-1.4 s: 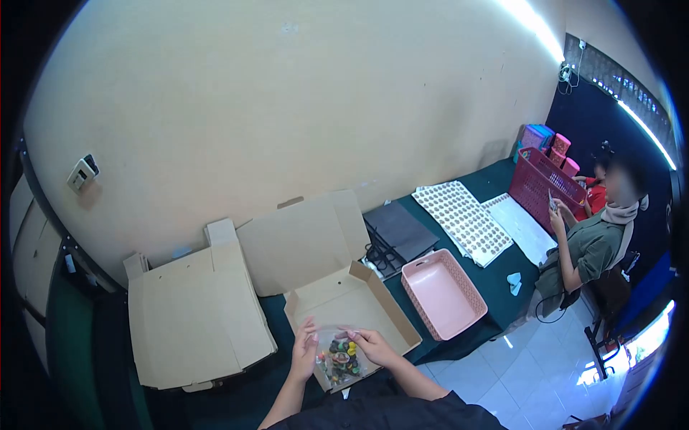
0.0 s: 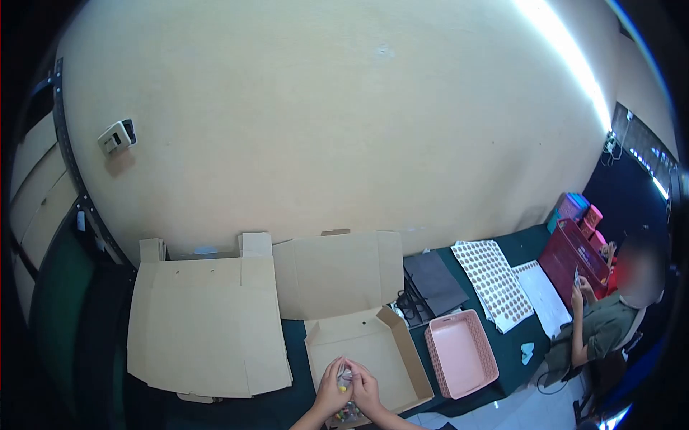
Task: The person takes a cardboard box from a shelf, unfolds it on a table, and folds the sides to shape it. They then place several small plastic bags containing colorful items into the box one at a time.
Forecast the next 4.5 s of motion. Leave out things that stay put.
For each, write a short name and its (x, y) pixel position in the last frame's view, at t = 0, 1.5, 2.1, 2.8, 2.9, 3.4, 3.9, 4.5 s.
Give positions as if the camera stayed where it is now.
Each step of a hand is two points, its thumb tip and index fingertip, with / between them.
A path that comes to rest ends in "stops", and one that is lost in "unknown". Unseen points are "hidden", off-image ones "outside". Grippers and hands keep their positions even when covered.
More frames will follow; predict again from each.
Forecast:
clear plastic bag of colorful items: (344, 379) (353, 371) (360, 376) (359, 396) (355, 399) (350, 382) (360, 390) (377, 379)
left hand: (349, 378)/(341, 358) (360, 392)/(347, 371) (355, 382)/(351, 370) (353, 386)/(351, 382) (344, 385)/(346, 386) (364, 397)/(352, 372) (348, 386)/(352, 385) (345, 373)/(347, 364)
right hand: (347, 372)/(345, 362) (358, 369)/(353, 370) (366, 384)/(359, 377) (367, 384)/(362, 384) (366, 386)/(361, 385) (360, 390)/(356, 376) (377, 376)/(367, 379) (383, 372)/(371, 376)

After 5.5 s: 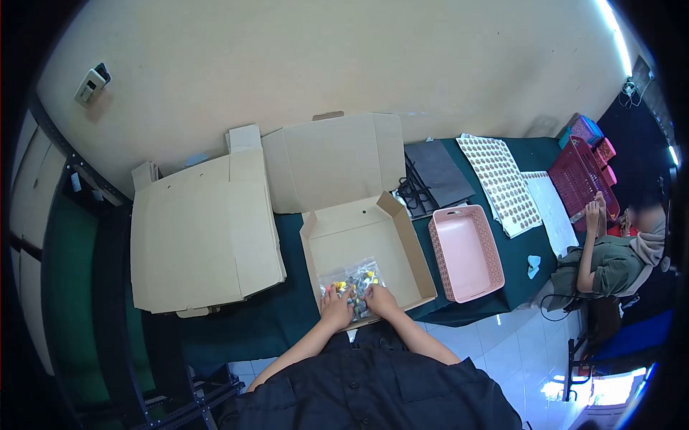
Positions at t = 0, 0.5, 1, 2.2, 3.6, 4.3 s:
clear plastic bag of colorful items: (366, 285) (365, 287) (369, 287) (382, 300) stops
clear plastic bag of colorful items: hidden hidden hidden (467, 267) (367, 268) (398, 269)
right hand: (362, 297)/(368, 296) (376, 287)/(381, 282) (383, 294)/(384, 284) (372, 292)/(375, 274) (369, 272)/(364, 263) (399, 269)/(387, 262)

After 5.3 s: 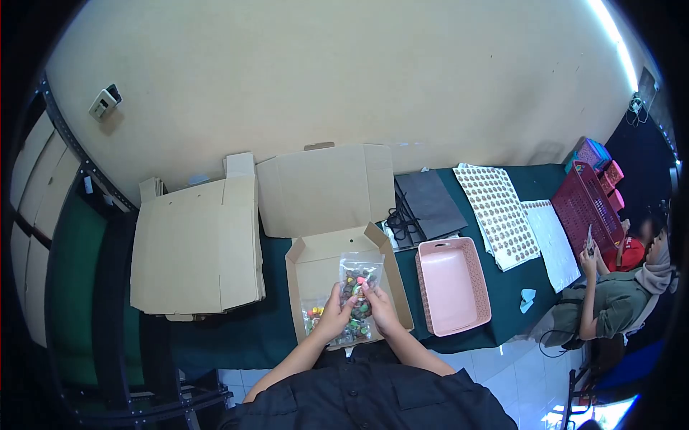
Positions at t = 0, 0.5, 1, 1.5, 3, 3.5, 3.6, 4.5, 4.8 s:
clear plastic bag of colorful items: (360, 284) (361, 282) (356, 287) (356, 290) (343, 295) (352, 299) (354, 304) (347, 293) (351, 299)
left hand: (356, 299)/(352, 287) (363, 306)/(355, 284) (355, 293)/(351, 283) (358, 302)/(350, 285) (339, 300)/(336, 296) (356, 316)/(345, 296) (357, 321)/(347, 299) (359, 306)/(347, 277) (350, 302)/(350, 293)
right hand: (365, 286)/(357, 282) (367, 280)/(358, 276) (364, 287)/(355, 283) (363, 290)/(356, 284) (352, 297)/(344, 296) (360, 291)/(354, 288) (368, 287)/(364, 285) (351, 301)/(350, 277) (358, 292)/(357, 280)

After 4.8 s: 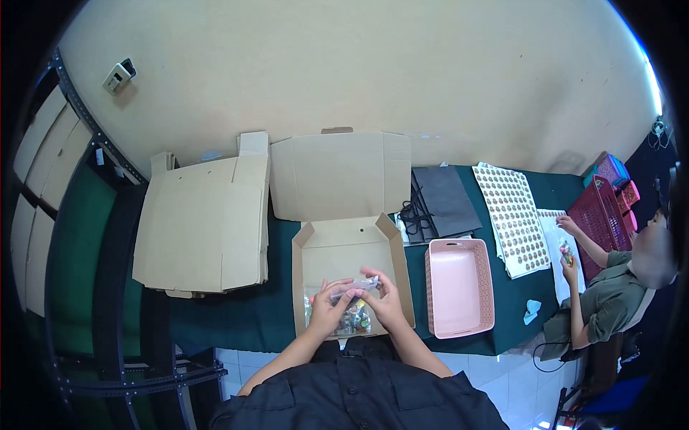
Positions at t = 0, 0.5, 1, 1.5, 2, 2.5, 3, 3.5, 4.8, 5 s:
clear plastic bag of colorful items: (353, 292) (352, 298) (374, 274) (352, 320) (360, 303) (348, 293) (351, 294) (350, 293) (347, 299) (344, 296)
left hand: (353, 295)/(354, 286) (341, 294)/(347, 290) (325, 286)/(328, 278) (349, 293)/(351, 288) (337, 290)/(354, 288) (346, 293)/(341, 284) (354, 303)/(344, 282) (356, 304)/(345, 280) (344, 299)/(335, 282) (339, 297)/(334, 282)
right hand: (362, 285)/(362, 272) (371, 287)/(363, 287) (390, 273)/(383, 272) (361, 289)/(362, 277) (375, 275)/(364, 279) (352, 296)/(347, 286) (359, 289)/(354, 282) (362, 288)/(358, 280) (354, 294)/(350, 286) (352, 296)/(348, 286)

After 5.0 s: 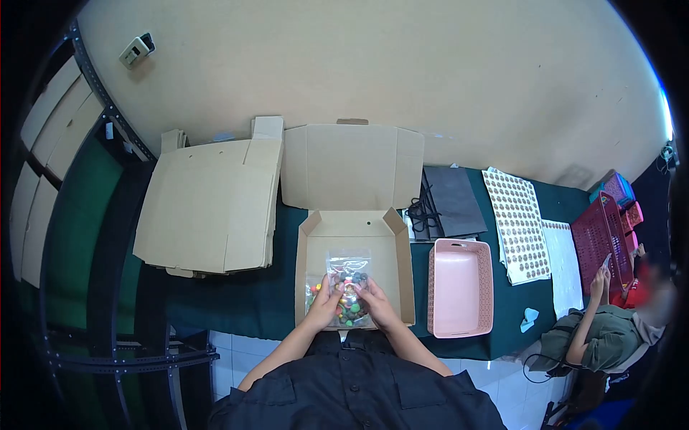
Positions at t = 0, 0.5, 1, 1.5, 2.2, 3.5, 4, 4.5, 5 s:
clear plastic bag of colorful items: (349, 286) (359, 296) (353, 301) (340, 270) (356, 278) (386, 263) (356, 288) (381, 301) (372, 300)
left hand: (343, 287)/(339, 272) (360, 312)/(352, 277) (344, 287)/(346, 289) (349, 285)/(343, 262) (340, 278)/(345, 272) (345, 285)/(359, 288) (360, 297)/(362, 293) (335, 321)/(327, 288) (334, 321)/(327, 290)
right hand: (356, 287)/(353, 277) (372, 278)/(367, 276) (370, 287)/(359, 289) (348, 284)/(347, 265) (376, 270)/(366, 273) (397, 274)/(388, 284) (373, 293)/(370, 301) (387, 307)/(393, 304) (381, 304)/(390, 299)

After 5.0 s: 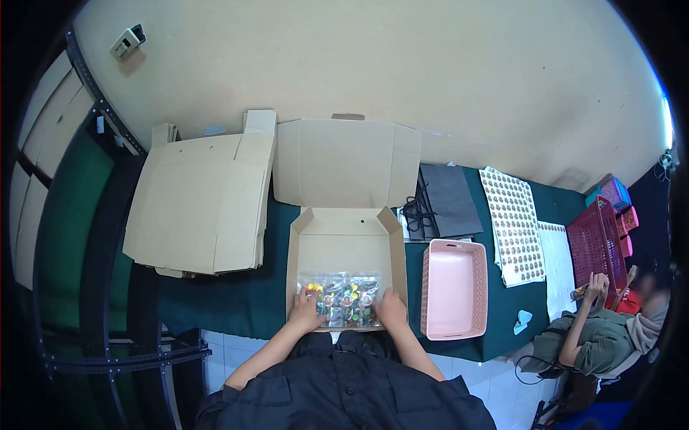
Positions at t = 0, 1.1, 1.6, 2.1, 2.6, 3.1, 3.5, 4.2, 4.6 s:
clear plastic bag of colorful items: hidden hidden hidden hidden hidden (445, 300) (444, 306) (362, 266) (353, 274)
left hand: (326, 322)/(319, 290) (335, 318)/(337, 289) (334, 292)/(326, 269) (334, 328)/(334, 286) (334, 325)/(332, 285) (336, 309)/(331, 282) (330, 299)/(324, 272) (362, 275)/(361, 261) (345, 276)/(350, 269)
right hand: (374, 306)/(384, 300) (356, 320)/(355, 291) (357, 290)/(362, 267) (349, 315)/(350, 273) (350, 320)/(351, 279) (369, 288)/(373, 272) (451, 304)/(469, 296) (366, 277)/(365, 265) (361, 280)/(354, 272)

